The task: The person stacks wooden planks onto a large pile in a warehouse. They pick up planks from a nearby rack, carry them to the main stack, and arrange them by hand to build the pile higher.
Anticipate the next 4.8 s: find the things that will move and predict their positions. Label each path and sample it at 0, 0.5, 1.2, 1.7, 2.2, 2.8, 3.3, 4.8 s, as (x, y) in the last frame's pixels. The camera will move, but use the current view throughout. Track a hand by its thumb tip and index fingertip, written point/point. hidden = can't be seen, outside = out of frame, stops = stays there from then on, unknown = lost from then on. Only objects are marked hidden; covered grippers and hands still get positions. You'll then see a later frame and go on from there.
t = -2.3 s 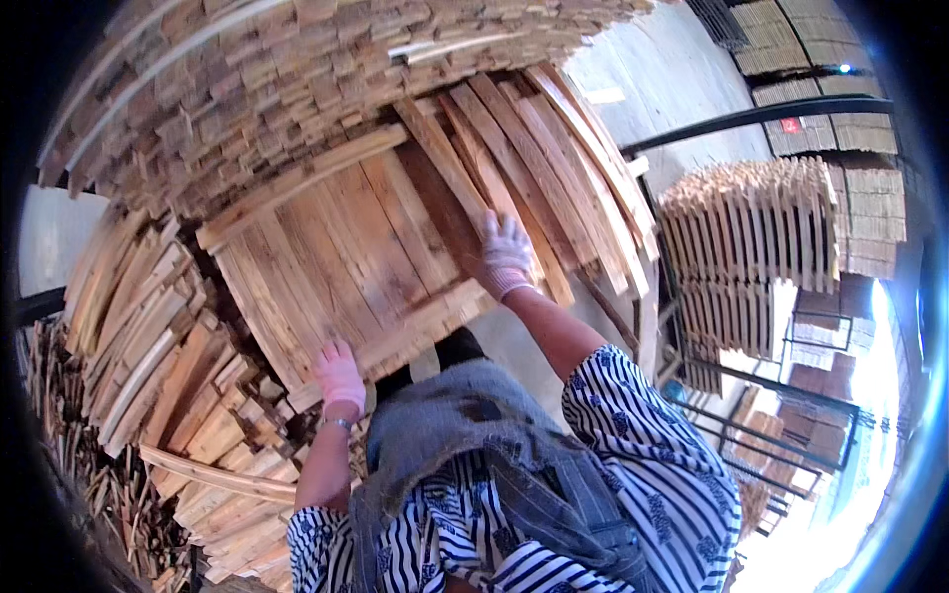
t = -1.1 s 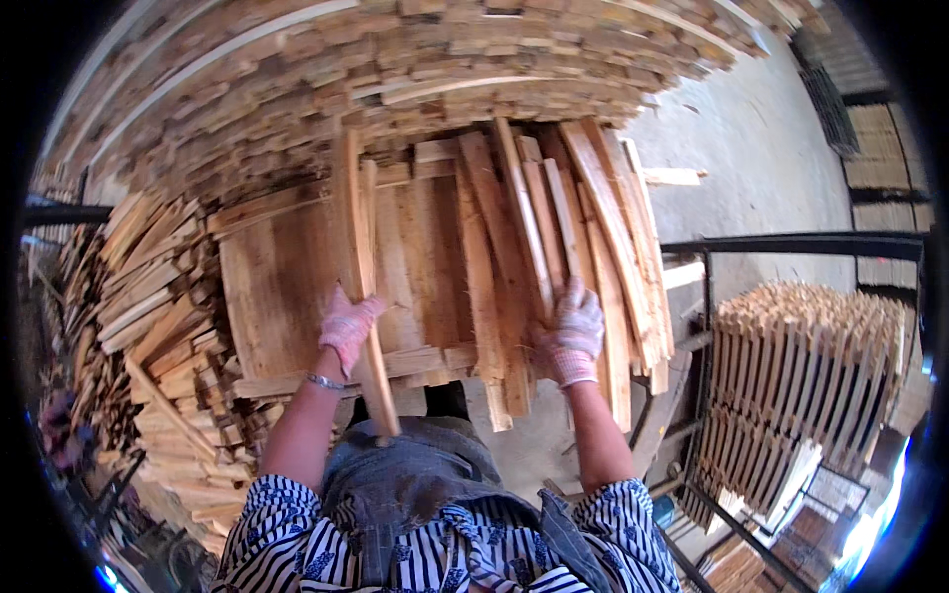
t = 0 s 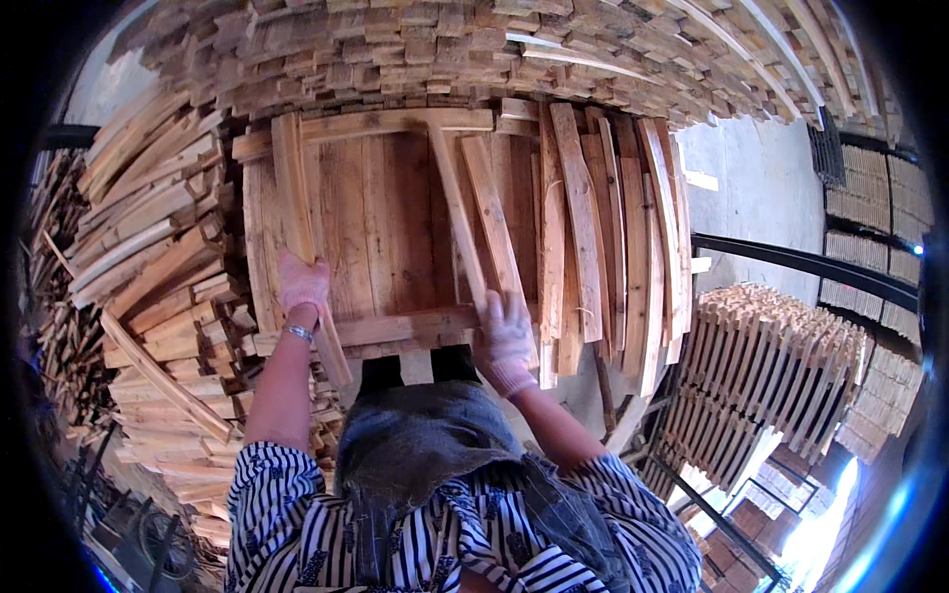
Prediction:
pair of light wooden planks: (304, 249) (307, 241) (292, 244) (299, 242) (305, 246) (303, 250) (270, 252) (255, 245)
tan wooden plank: (469, 245) (452, 221) (323, 241) (323, 245) (324, 240) (325, 239) (298, 246) (276, 243)
tan wooden plank: (578, 219) (578, 219) (578, 219) (585, 215) (574, 221) (346, 237) (318, 243) (293, 242)
left hand: (332, 259)/(298, 257) (325, 255)/(295, 246) (296, 248)/(282, 238) (298, 239)/(274, 235) (308, 249)/(284, 238) (310, 247)/(289, 241) (278, 248)/(262, 238) (305, 265)/(249, 233)
right hand: (480, 333)/(492, 295) (468, 274)/(488, 240) (381, 242)/(404, 205) (584, 241)/(588, 209) (567, 257)/(580, 224) (350, 244)/(373, 213) (316, 250)/(329, 225) (499, 289)/(522, 245)

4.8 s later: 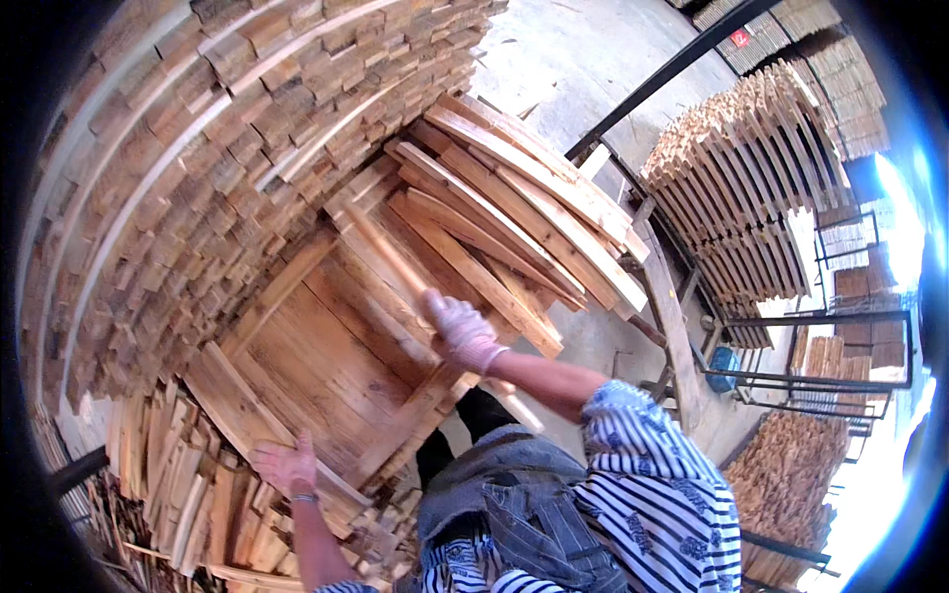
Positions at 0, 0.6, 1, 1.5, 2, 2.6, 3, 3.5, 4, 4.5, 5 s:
narrow wooden plank: (430, 304) (423, 340) (352, 378) (292, 420) stops
light wooden plank: hidden (471, 273) (471, 273) (471, 273) (462, 269) (456, 234) (377, 338) (305, 399) (301, 413) stops
pair of narrow wooden planks: hidden hidden hidden hidden hidden hidden (476, 254) (476, 254) (476, 256) (380, 331) (322, 392)
left hand: (303, 436)/(250, 444) (302, 445)/(255, 448) (295, 435)/(260, 446) (279, 455)/(253, 454) (274, 472)/(286, 467) (304, 430)/(260, 450) (303, 435)/(261, 454) stops
right hand: (440, 341)/(427, 295) (430, 365)/(426, 320) (359, 395)/(342, 348) (343, 388)/(335, 344) (496, 308)/(480, 273) (477, 277)/(486, 223) (411, 355)/(401, 321) (313, 427)/(316, 403) (487, 276)/(477, 241) (382, 333)/(381, 310) (322, 411)/(326, 372)

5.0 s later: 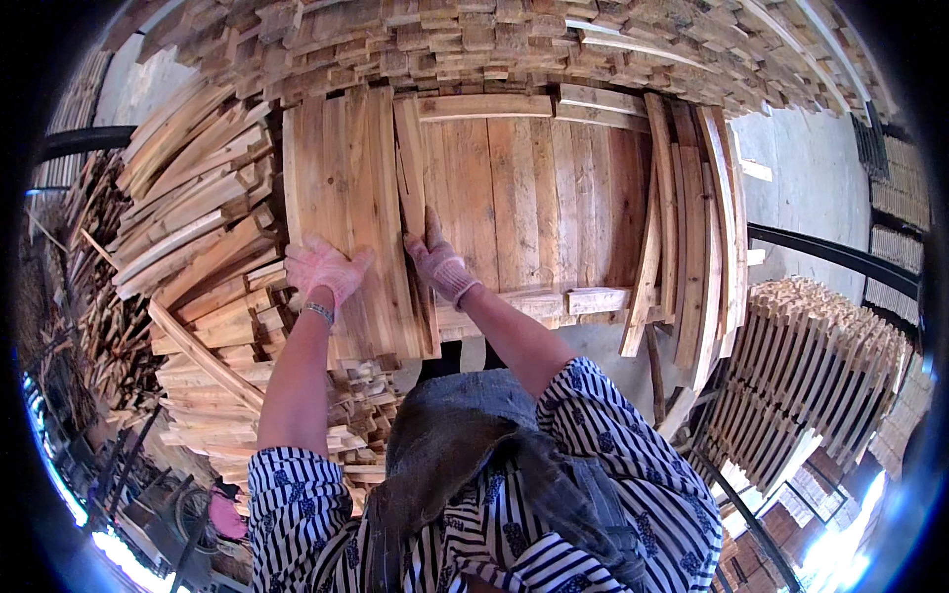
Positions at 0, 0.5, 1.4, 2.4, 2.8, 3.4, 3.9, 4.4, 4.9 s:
long wooden plank: hidden hidden (709, 226) (635, 242) (559, 211) (525, 241) (409, 238) (428, 244) (387, 229)
knotty wooden plank: hidden hidden hidden hidden hidden hidden (520, 211) (520, 211) (506, 195)
left hand: (365, 253)/(303, 239) (358, 253)/(313, 240) (319, 265)/(268, 249) (348, 257)/(297, 244) (356, 250)/(299, 235) (362, 252)/(302, 239) (359, 246)/(300, 237) (353, 243)/(297, 230) (507, 209)/(492, 201)
right hand: (404, 243)/(434, 211) (437, 249)/(446, 235) (676, 247)/(715, 216) (601, 284)/(639, 251) (541, 254)/(570, 218) (521, 300)/(544, 264) (405, 276)/(441, 244) (411, 283)/(441, 252) (508, 284)/(548, 255)

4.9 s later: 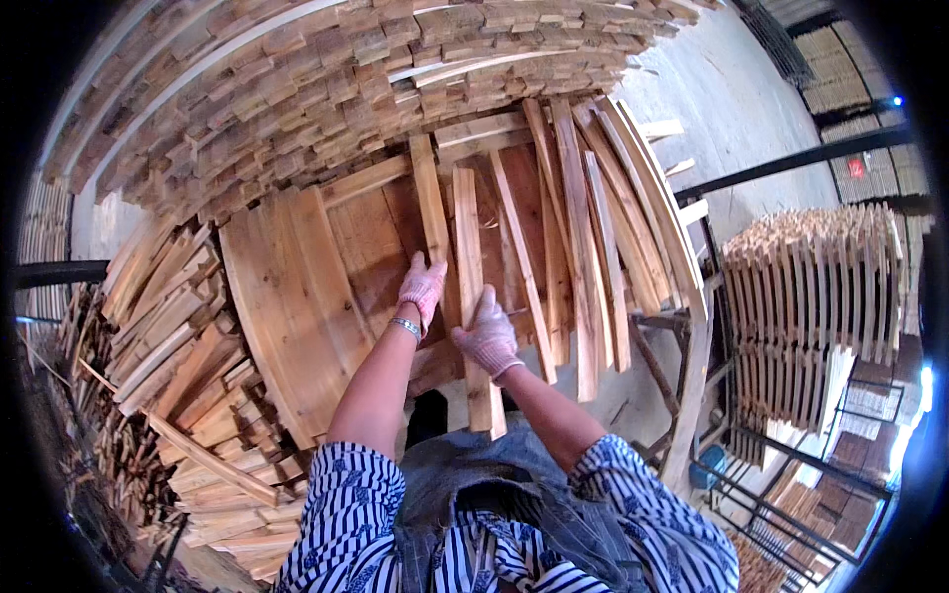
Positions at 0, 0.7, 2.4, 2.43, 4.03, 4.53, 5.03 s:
knotty wooden plank: (434, 245) (348, 295) (358, 303) (358, 303) hidden hidden hidden
pale wooden plank: (472, 296) (439, 260) (437, 268) (426, 271) (386, 285) stops
long thin reddish plank: hidden hidden hidden hidden (509, 285) (486, 303) (326, 353)
left hand: (437, 257)/(427, 255) (373, 294)/(335, 272) (357, 344)/(298, 317) (357, 343)/(298, 315) (510, 267)/(483, 251) (502, 289)/(470, 279) (347, 351)/(297, 347)
right hand: (458, 328)/(492, 289) (420, 286)/(440, 265) (446, 266)/(454, 236) (428, 269)/(439, 239) (519, 323)/(518, 298) (591, 268)/(623, 243) (588, 267)/(609, 237)

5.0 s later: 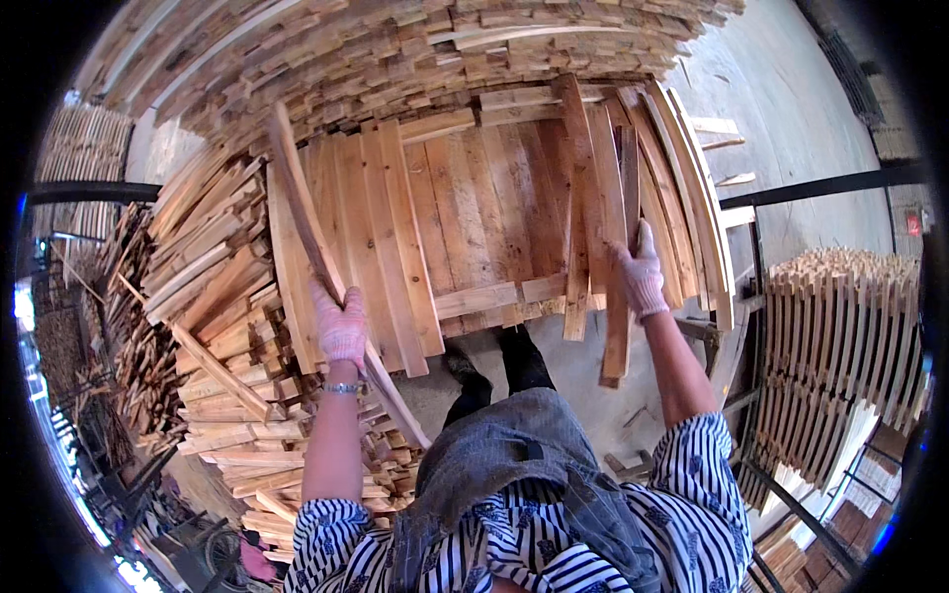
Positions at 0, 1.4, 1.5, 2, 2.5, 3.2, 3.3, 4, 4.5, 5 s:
tan wooden plank: (614, 249) (427, 232) stops
knotty wooden plank: (586, 185) (586, 185) (580, 188) (580, 218) (449, 229) stops
short wooden spacer slat: hidden (538, 98) (538, 98) (538, 98) (538, 98) (537, 113) (538, 112) (546, 122) (535, 119) (535, 119)
right hand: (608, 246)/(636, 220) (513, 202)/(545, 174) (567, 203)/(603, 180) (562, 233)/(589, 220) (434, 244)/(457, 232) (534, 115)/(526, 99) (536, 118)/(529, 104) (538, 133)/(541, 103) (664, 191)/(699, 174) (668, 204)/(692, 170)

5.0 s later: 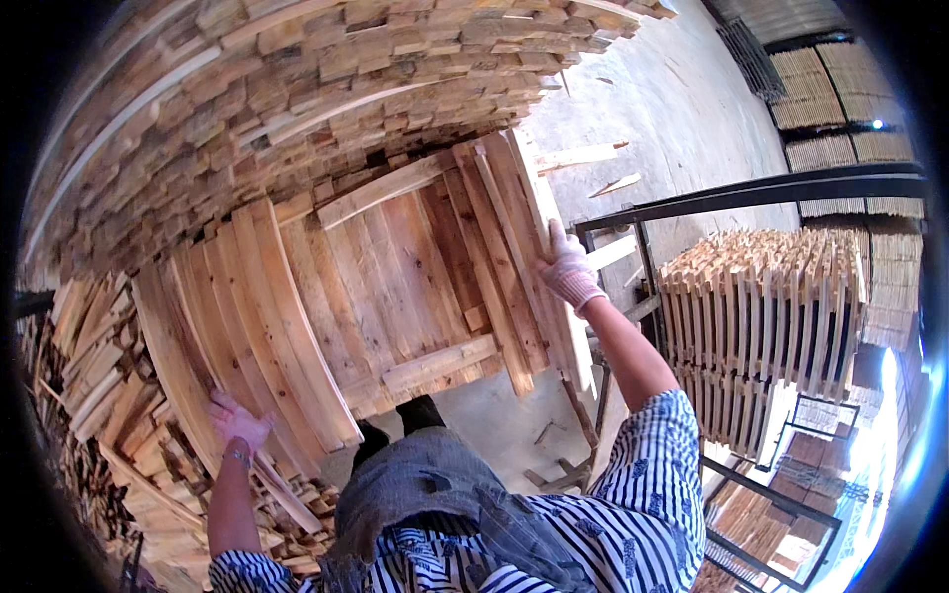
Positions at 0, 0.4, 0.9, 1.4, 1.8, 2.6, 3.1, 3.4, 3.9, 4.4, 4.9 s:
bunch of pale wooden planks: (552, 259) (539, 257) (443, 285) (376, 315) (404, 310) (323, 311) (338, 318) stops
pair of narrow pale planks: hidden hidden hidden (493, 275) (493, 275) (493, 275) (493, 275) (493, 275) (503, 267) (430, 296) (439, 302)
right hand: (535, 260)/(563, 217) (532, 267)/(563, 230) (430, 301)/(440, 273) (364, 336)/(378, 298) (410, 330)/(422, 295) (311, 324)/(329, 297) (336, 308)/(350, 285) (425, 281)/(446, 247) (491, 276)/(524, 238) (426, 310)/(449, 263) (440, 306)/(442, 263)

